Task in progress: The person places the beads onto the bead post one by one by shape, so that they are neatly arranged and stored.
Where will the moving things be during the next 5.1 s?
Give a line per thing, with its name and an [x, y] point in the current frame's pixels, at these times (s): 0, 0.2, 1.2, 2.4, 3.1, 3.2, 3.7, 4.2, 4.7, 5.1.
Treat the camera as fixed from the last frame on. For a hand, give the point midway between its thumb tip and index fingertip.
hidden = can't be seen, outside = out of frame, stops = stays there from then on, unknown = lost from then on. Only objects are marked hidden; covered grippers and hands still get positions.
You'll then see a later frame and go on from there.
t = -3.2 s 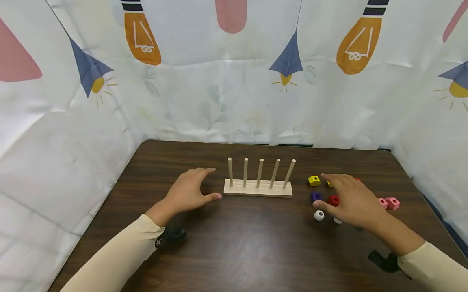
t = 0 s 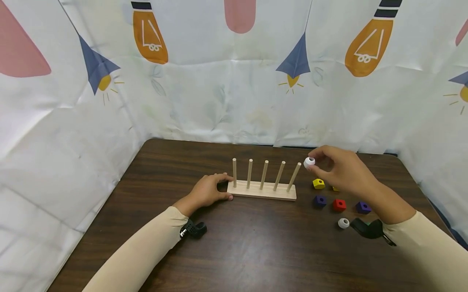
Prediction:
white round bead: [309, 163] [305, 159] [282, 156] [255, 156] [244, 155] [241, 155] [236, 155] [234, 159] [234, 164] [235, 170]
right hand: [303, 165] [299, 161] [274, 159] [246, 157] [234, 156] [232, 155] [227, 156] [224, 158] [226, 164] [230, 164]

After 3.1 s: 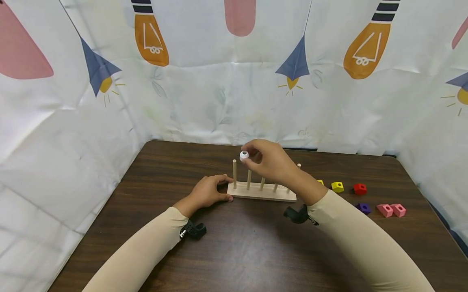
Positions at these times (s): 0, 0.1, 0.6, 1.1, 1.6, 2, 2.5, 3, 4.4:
white round bead: [244, 156] [242, 156] [236, 156] [234, 160] [235, 165] [235, 171] [235, 180] [235, 183] [235, 187]
right hand: [234, 157] [232, 157] [227, 157] [225, 159] [226, 165] [230, 165] [230, 175] [230, 178] [233, 180]

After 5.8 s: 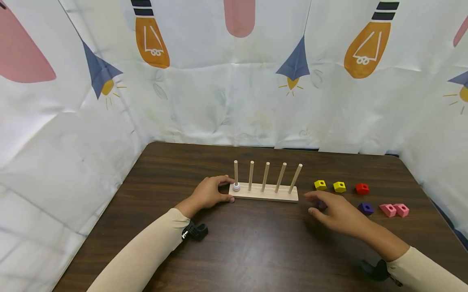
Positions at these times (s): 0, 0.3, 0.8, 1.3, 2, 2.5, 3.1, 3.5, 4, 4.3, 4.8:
white round bead: [345, 224] [345, 224] [345, 224] [345, 225] [338, 216] [331, 198] [320, 177] [308, 168] [296, 160] [288, 158] [277, 159]
right hand: [302, 205] [319, 212] [332, 226] [337, 230] [330, 220] [324, 201] [313, 181] [302, 172] [288, 163] [280, 161] [268, 161]

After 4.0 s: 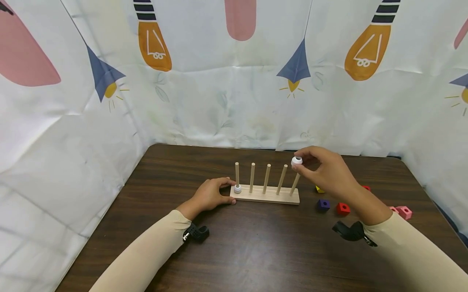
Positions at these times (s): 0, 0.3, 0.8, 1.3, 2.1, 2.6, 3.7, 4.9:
white round bead: [297, 161] [289, 160] [278, 160] [266, 159] [245, 160] [237, 160] [237, 169] [238, 183]
right hand: [289, 165] [281, 163] [269, 163] [256, 161] [234, 161] [226, 161] [227, 170] [230, 180]

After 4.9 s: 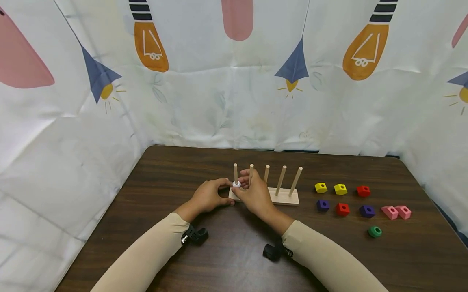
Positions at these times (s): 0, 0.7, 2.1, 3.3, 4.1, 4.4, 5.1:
green round bead: [375, 232] [375, 232] [375, 232] [375, 232] [362, 227] [350, 216] [330, 192]
right hand: [229, 182] [237, 184] [321, 205] [366, 233] [357, 231] [346, 221] [325, 197]

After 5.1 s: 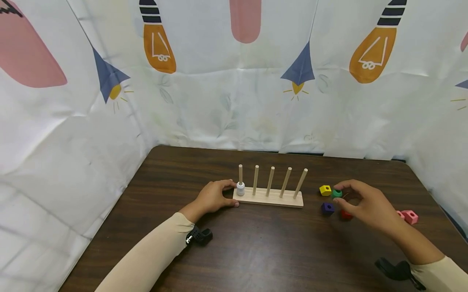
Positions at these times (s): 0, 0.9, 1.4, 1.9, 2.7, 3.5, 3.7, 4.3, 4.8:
green round bead: [336, 194] [319, 175] [310, 167] [301, 162] [281, 161] [262, 159] [259, 159] [248, 160] [240, 162]
right hand: [330, 199] [313, 180] [303, 171] [294, 166] [273, 164] [254, 162] [250, 162] [237, 162] [230, 163]

